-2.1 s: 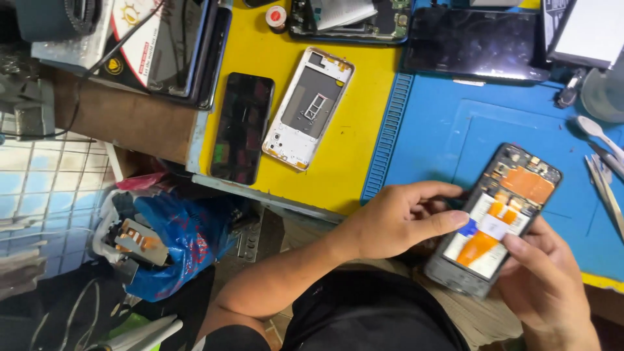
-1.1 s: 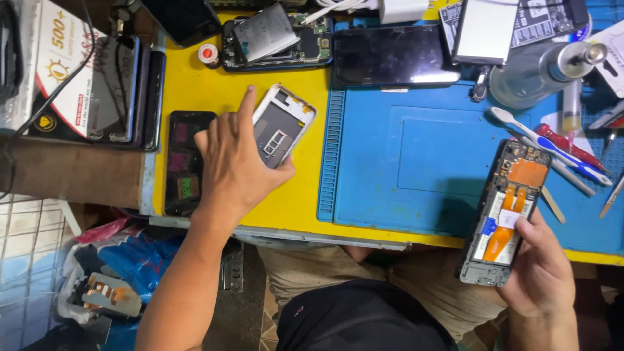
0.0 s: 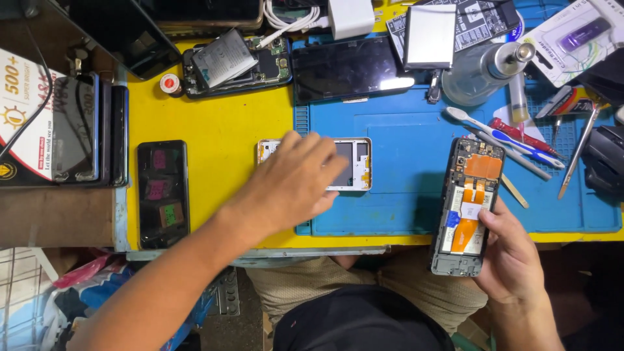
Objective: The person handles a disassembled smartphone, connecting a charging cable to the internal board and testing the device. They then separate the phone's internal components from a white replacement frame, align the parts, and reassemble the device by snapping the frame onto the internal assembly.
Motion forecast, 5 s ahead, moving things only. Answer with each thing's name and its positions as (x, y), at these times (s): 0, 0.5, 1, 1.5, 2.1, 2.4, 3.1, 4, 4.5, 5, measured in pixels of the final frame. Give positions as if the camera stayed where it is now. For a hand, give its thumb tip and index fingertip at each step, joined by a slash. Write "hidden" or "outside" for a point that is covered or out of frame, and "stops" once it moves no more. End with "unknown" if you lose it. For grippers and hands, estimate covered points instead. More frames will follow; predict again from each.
opened phone assembly with orange flex cables: (469, 207) (468, 206) (470, 203) (383, 158) (375, 157) (375, 157) (378, 156) (434, 151) (462, 193) (458, 194)
white phone frame: (314, 164) (306, 156) (303, 148) (296, 144) (296, 144) (297, 144) (298, 144) (234, 103) (380, 158) (366, 160)
gray phone back cover: (331, 163) (304, 150) stops
left hand: (331, 199)/(340, 163) (326, 173)/(319, 187) (323, 178)/(322, 172) (320, 173)/(319, 167) (312, 173)/(319, 163) (283, 172)/(284, 166) (276, 171)/(277, 173) (226, 154)/(226, 146) (347, 189)/(345, 183) (367, 191)/(364, 194)
right hand: (482, 213)/(467, 186) (482, 212)/(468, 184) (482, 210)/(468, 181) (396, 160)/(381, 140) (388, 158)/(372, 144) (389, 158)/(374, 141) (393, 157)/(378, 141) (450, 158)/(440, 129) (474, 198)/(474, 167) (448, 232)/(488, 179)

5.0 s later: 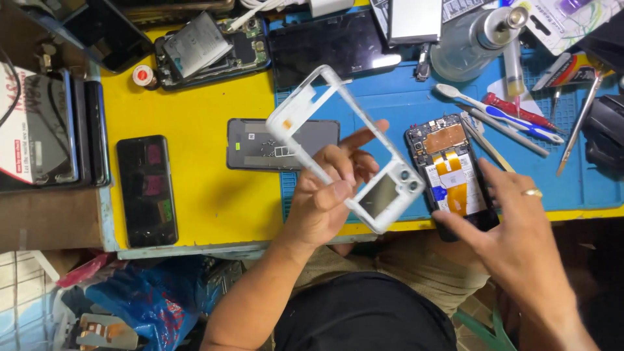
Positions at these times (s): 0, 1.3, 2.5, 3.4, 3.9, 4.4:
white phone frame: (344, 148) (315, 165) (370, 259) (366, 263) (364, 264) (363, 256)
left hand: (349, 180)/(346, 184) (277, 182)/(338, 126) (338, 232)/(403, 240) (343, 218)/(403, 262) (345, 213)/(408, 256) (343, 204)/(404, 250)
right hand: (442, 217)/(483, 159) (379, 300)/(391, 293) (394, 208)/(383, 193) (376, 210)/(363, 205) (370, 213)/(362, 207) (353, 249)/(345, 185)

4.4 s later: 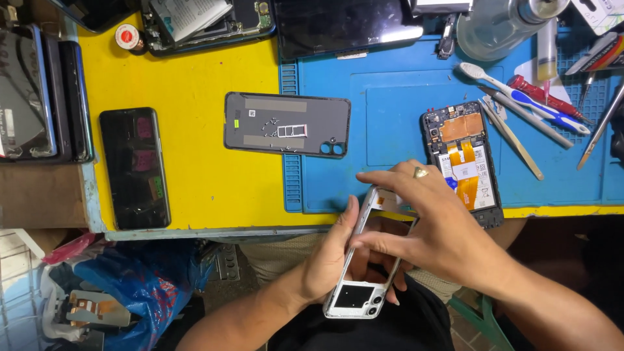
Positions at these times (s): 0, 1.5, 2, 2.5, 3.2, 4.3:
white phone frame: (371, 253) (386, 193) (393, 183) (391, 179) (391, 179) (384, 167)
silver craft knife: (532, 118) (525, 117) (465, 152) (405, 188) (404, 185) (409, 189)
left hand: (352, 196)/(415, 247) (373, 233)/(389, 255) (376, 225)/(394, 254) (372, 223)/(402, 231) (373, 224)/(396, 245) (372, 212)/(362, 148)
right hand: (362, 246)/(357, 177) (512, 113)/(515, 102) (483, 159)/(479, 150) (383, 204)/(380, 191) stops

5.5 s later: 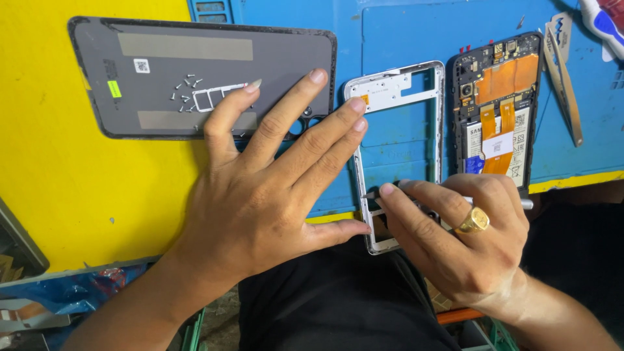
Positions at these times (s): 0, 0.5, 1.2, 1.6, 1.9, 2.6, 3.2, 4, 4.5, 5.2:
silver craft knife: (450, 200) (447, 199) (449, 197) (448, 199) (449, 191) (448, 192) (450, 181) (451, 182) (452, 173) (449, 180)
right hand: (387, 198)/(387, 191) (385, 195)/(384, 188) (386, 196)/(384, 190) (387, 195)/(384, 189) (385, 194)/(383, 184) (386, 190)/(383, 182) (384, 179)/(384, 173) (387, 179)/(383, 174) (384, 170)/(382, 165) (383, 176)/(383, 171)

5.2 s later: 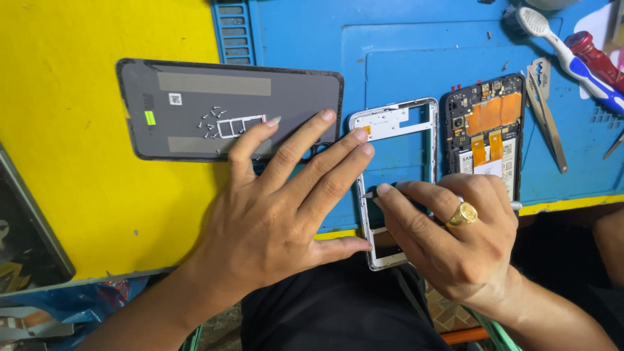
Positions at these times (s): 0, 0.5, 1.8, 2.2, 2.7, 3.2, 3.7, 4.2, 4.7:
silver craft knife: (444, 200) (445, 199) (448, 211) (448, 213) (448, 183) (451, 167) (448, 186) (448, 169) (448, 169)
left hand: (372, 246)/(369, 149) (374, 245)/(369, 148) (375, 246)/(369, 149) (376, 246)/(368, 149) (375, 246)/(369, 149) (368, 230)/(367, 145) (356, 186)/(349, 189) (352, 180)/(351, 182) (352, 243)/(340, 220)
right hand: (384, 195)/(383, 191) (383, 191)/(382, 184) (388, 211)/(389, 200) (384, 210)/(385, 202) (380, 176)/(382, 171) (388, 159)/(391, 149) (387, 187)/(382, 178) (383, 165)/(381, 153) (404, 162)/(380, 153)

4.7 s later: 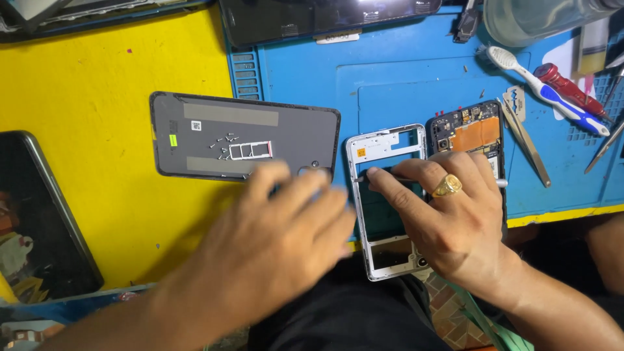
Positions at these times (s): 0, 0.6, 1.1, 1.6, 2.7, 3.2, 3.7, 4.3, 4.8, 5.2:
silver craft knife: (432, 181) (429, 178) (431, 179) (434, 180) (434, 174) (433, 173) (433, 171) (432, 168) (465, 178) (461, 222)
left hand: (350, 249)/(339, 229) (358, 218)/(365, 135) (359, 217)/(364, 133) (361, 216)/(364, 132) (362, 218)/(364, 132) (361, 218)/(364, 133) (361, 218)/(363, 132) (360, 219)/(362, 133) (376, 214)/(376, 133) (374, 252)/(348, 262)
right hand: (394, 176)/(372, 169) (379, 178)/(373, 168) (379, 180)/(374, 169) (382, 179)/(376, 169) (379, 169)/(373, 159) (375, 166)/(373, 156) (375, 162)/(371, 154) (375, 161)/(370, 151) (428, 173)/(421, 164) (450, 222)/(437, 216)

